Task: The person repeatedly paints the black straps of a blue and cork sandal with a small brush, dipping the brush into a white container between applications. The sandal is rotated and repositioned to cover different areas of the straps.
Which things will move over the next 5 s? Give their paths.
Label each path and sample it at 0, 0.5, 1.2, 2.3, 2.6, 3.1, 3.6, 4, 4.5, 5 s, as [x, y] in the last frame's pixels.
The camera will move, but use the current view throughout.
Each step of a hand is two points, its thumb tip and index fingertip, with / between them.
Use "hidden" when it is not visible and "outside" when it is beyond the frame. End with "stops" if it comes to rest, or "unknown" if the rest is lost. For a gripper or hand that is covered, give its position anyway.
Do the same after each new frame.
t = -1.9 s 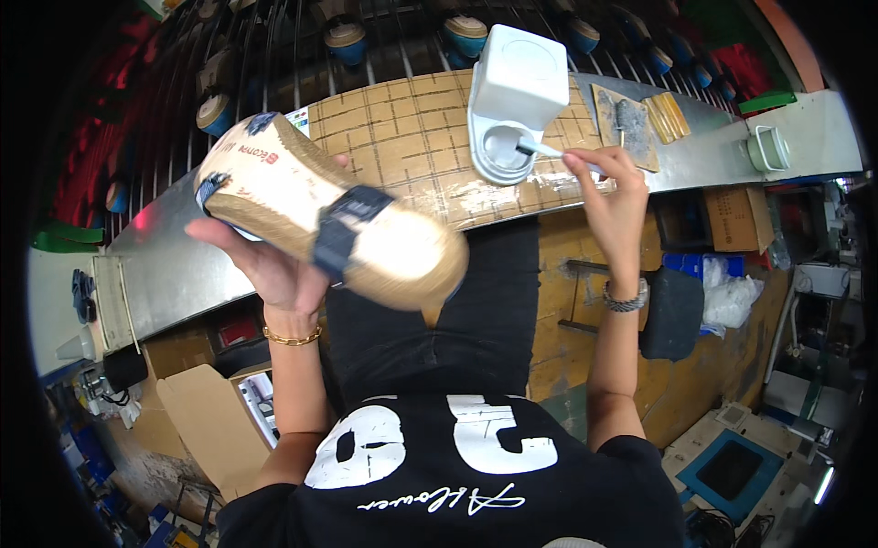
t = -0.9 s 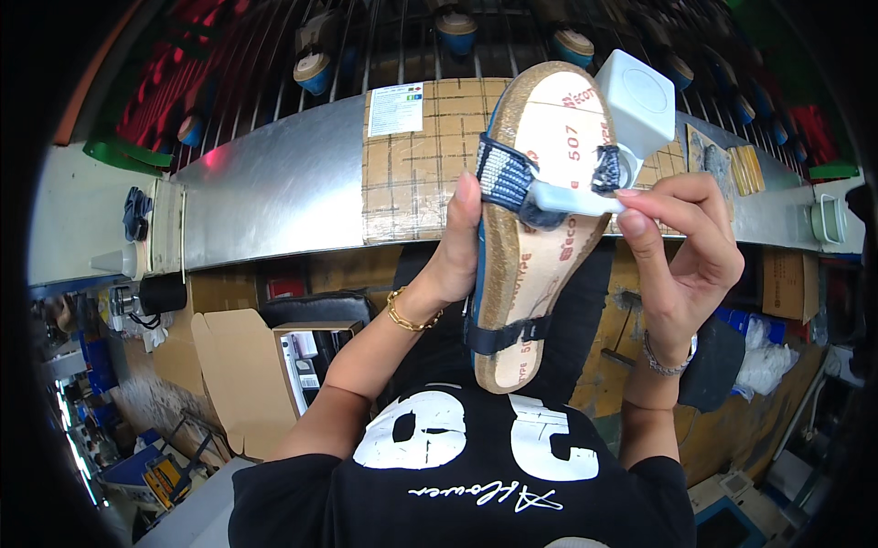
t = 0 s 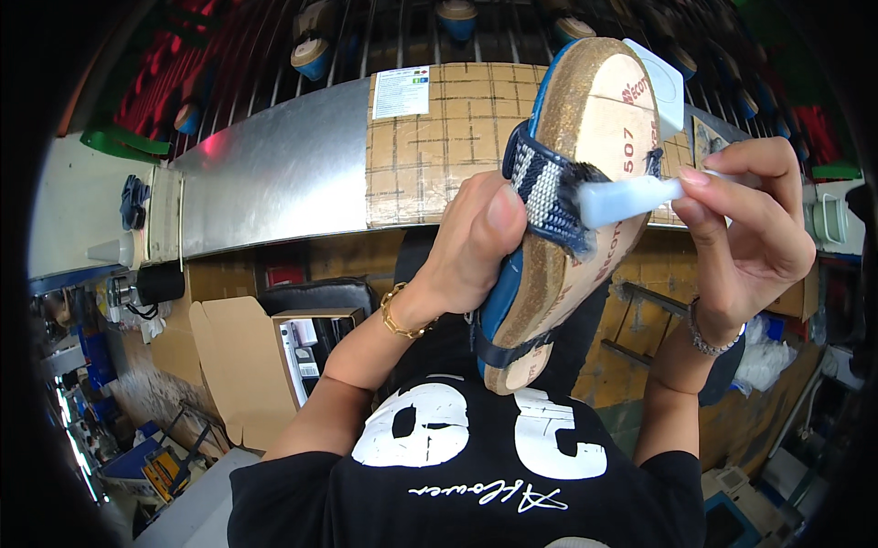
small pale blue brush: [638, 196] [624, 151] [618, 157] [572, 277] [571, 283] [551, 297] [550, 327] [548, 323] [559, 324] [543, 64]
cork sandal on blue last: [569, 212] [551, 204] [544, 197] hidden hidden hidden hidden hidden hidden [465, 189]
left hand: [491, 193]/[566, 211] [437, 129]/[578, 144] [453, 126]/[573, 147] unknown
right hand: [668, 199]/[681, 169] [648, 181]/[654, 157] [656, 187]/[667, 161] [607, 269]/[607, 238] [607, 281]/[602, 248] [589, 300]/[582, 275] [593, 301]/[575, 292] [580, 306]/[574, 289] [572, 305]/[570, 291] [581, 109]/[573, 87]

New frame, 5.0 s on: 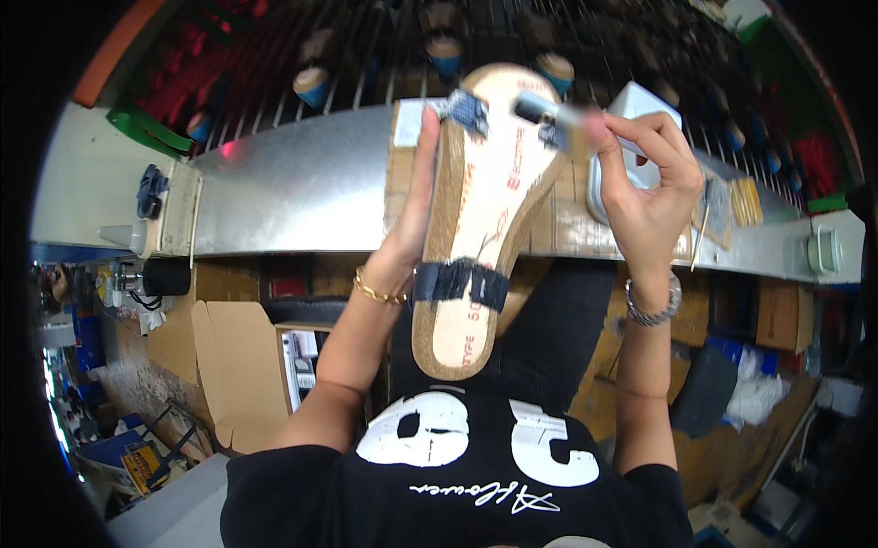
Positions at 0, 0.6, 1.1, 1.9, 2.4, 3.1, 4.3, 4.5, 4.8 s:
small pale blue brush: [560, 114] [605, 180] [585, 182] [635, 206] [637, 212] [623, 221] [640, 238] [633, 268] [620, 257]
cork sandal on blue last: [483, 219] [236, 79] [235, 104] stops
cork sandal on blue last: [311, 86] [311, 86] [311, 86] [386, 142] [363, 178] [555, 257] [559, 267] [555, 270] [543, 238]
left hand: [419, 105]/[510, 121] [218, 88]/[252, 75] [267, 57]/[259, 66] [335, 147]/[369, 84] [394, 206]/[333, 139] [492, 211]/[505, 172] [442, 212]/[478, 171] [442, 208]/[480, 169] [444, 191]/[493, 161]
right hand: [589, 155]/[584, 135] [620, 190]/[618, 185] [595, 194]/[591, 185] [651, 220]/[654, 212] [651, 222]/[650, 220] [650, 233]/[659, 212] [669, 240]/[670, 217] [670, 252]/[665, 231] [641, 252]/[649, 226]

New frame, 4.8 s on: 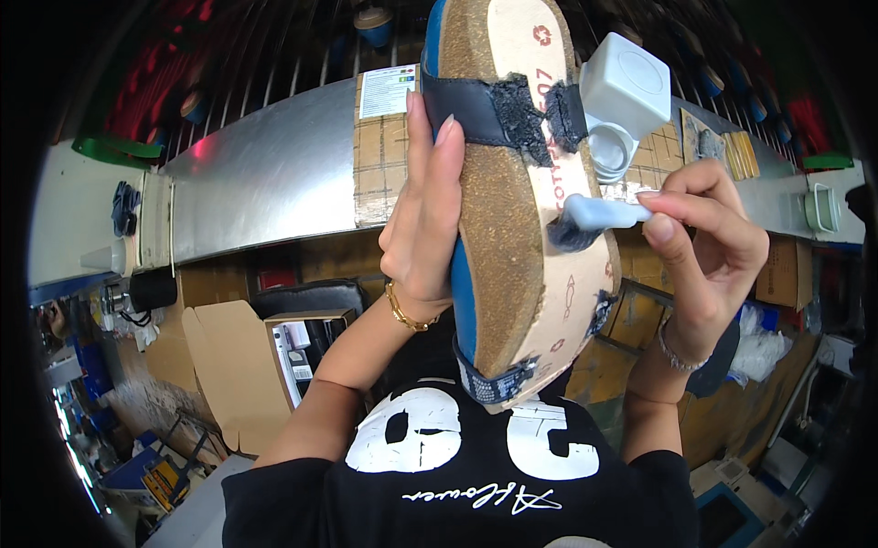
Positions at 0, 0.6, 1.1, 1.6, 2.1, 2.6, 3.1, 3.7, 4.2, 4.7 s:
small pale blue brush: [610, 214] [617, 181] [572, 266] [509, 329] [482, 309] [476, 332] [439, 407] [374, 385] [359, 433] [386, 344]
cork sandal on blue last: [521, 199] [530, 214] [506, 212] [507, 216] [481, 184] [493, 193] [497, 205] [469, 162] [461, 169] [438, 185]
left hand: [398, 160]/[454, 120] [348, 169]/[417, 110] [328, 129]/[450, 92] [440, 135]/[414, 63] [458, 124]/[375, 62] [477, 131]/[391, 57] [480, 141]/[401, 63] [445, 122]/[352, 62] [434, 136]/[378, 76] [429, 129]/[392, 67]
right hand: [635, 206]/[641, 175] [654, 183]/[663, 150] [630, 246]/[638, 215] [601, 319]/[610, 287] [596, 240]/[600, 210] [606, 257]/[611, 228] [609, 271]/[604, 227] [569, 308]/[568, 289] [550, 314]/[538, 301] [551, 284]/[546, 272]

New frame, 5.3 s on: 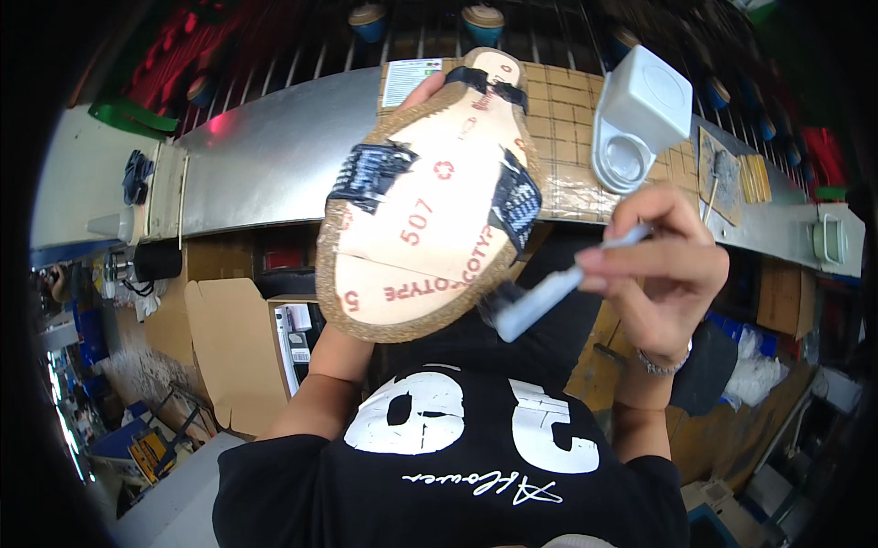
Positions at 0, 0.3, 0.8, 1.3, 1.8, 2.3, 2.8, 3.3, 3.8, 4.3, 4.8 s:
small pale blue brush: [560, 288] [697, 239] [655, 172] [672, 165] [654, 164] [620, 179] [620, 179] [620, 179] [658, 168] [648, 173] [686, 147]
cork sandal on blue last: [436, 199] [388, 146] [410, 176] [274, 157] [335, 171] [242, 237] [246, 254] [252, 247] [357, 171] [427, 185] [523, 202]
left hand: [443, 129]/[454, 77] [404, 168]/[389, 100] [339, 105]/[470, 94] [224, 89]/[374, 65] [242, 144]/[389, 103] [183, 204]/[286, 132] [194, 234]/[281, 153] [194, 222]/[294, 142] [266, 117]/[410, 108] [345, 119]/[452, 118] [452, 136]/[529, 142]
right hand: [573, 262]/[579, 238] [657, 234]/[664, 210] [661, 182]/[661, 181] [691, 179]/[689, 171] [676, 178]/[675, 169] [457, 259]/[420, 256] [431, 245]/[410, 253] [448, 265]/[433, 265] [658, 186]/[661, 171] [660, 189]/[662, 180] [688, 178]/[701, 158]

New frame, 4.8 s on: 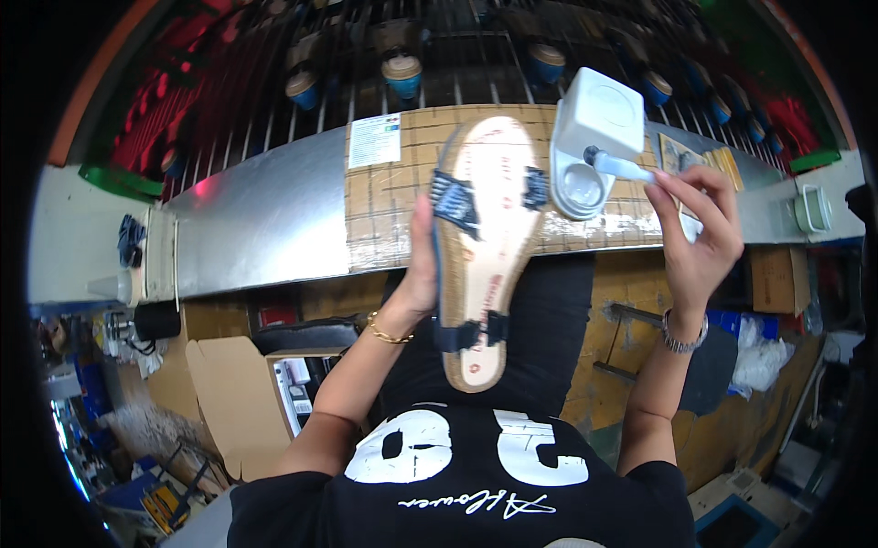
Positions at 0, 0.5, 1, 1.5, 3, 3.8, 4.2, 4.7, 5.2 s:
small pale blue brush: [624, 169] [542, 210] [550, 248] [526, 229] [506, 290] [489, 348] [487, 303] [469, 347] [446, 372]
cork sandal on blue last: [484, 247] [519, 249] [523, 253] [487, 236] [474, 277] [465, 285] [456, 266] [393, 248] [424, 233]
left hand: [407, 197]/[486, 186] [429, 226]/[533, 227] [426, 238]/[538, 242] [377, 181]/[511, 164] [357, 171]/[503, 145] [339, 184]/[457, 141] [311, 188]/[410, 131] [255, 220]/[334, 128] [328, 143]/[404, 126]
right hand: [641, 193]/[651, 171] [596, 217]/[607, 189] [610, 240]/[613, 208] [580, 224]/[585, 193] [579, 262]/[570, 238] [569, 322]/[565, 290] [560, 286]/[558, 253] [554, 325]/[550, 297] [545, 349]/[524, 338]

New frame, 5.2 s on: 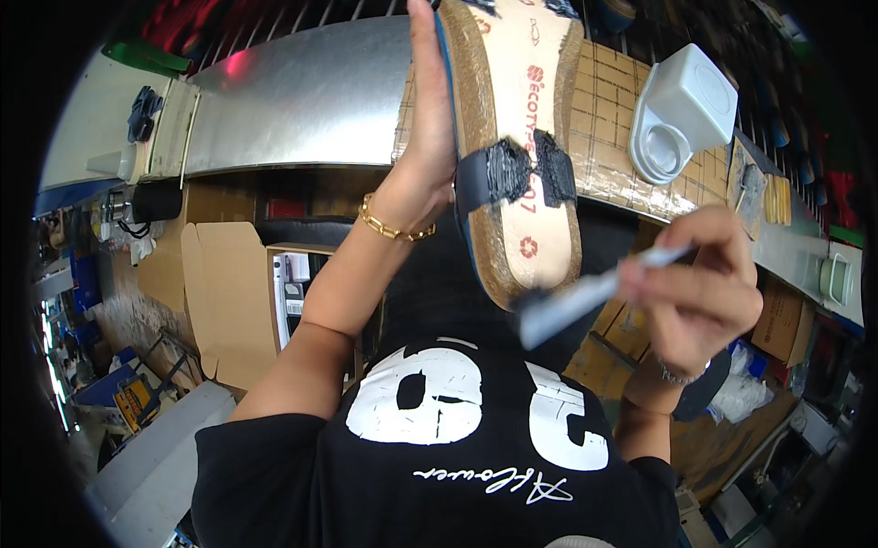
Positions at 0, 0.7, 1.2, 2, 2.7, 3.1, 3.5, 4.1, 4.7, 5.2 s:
small pale blue brush: [590, 293] [589, 251] [616, 44] [643, 107] [633, 165] [678, 164] [668, 161] [726, 156] [710, 132] [715, 173]
cork sandal on blue last: [514, 130] [538, 167] [527, 145] [243, 1] [244, 17] stops
cork sandal on blue last: outside outside outside outside outside [311, 2] [349, 31] [542, 193] [611, 197] [613, 197]
left hand: [423, 6]/[503, 23] [475, 16]/[563, 56] [459, 12]/[550, 50] [221, 7]/outside outside [197, 37]/outside [201, 125]/[265, 30] [545, 161]/[499, 88] [594, 178]/[583, 94] [580, 174]/[588, 112]
right hand: [616, 300]/[613, 279] [609, 261]/[618, 238] [645, 97]/[646, 77] [633, 124]/[636, 112] [648, 174]/[648, 151] [693, 188]/[699, 177] [688, 181]/[690, 173] [735, 185]/[747, 170] [733, 170]/[754, 145] [739, 193]/[757, 164]

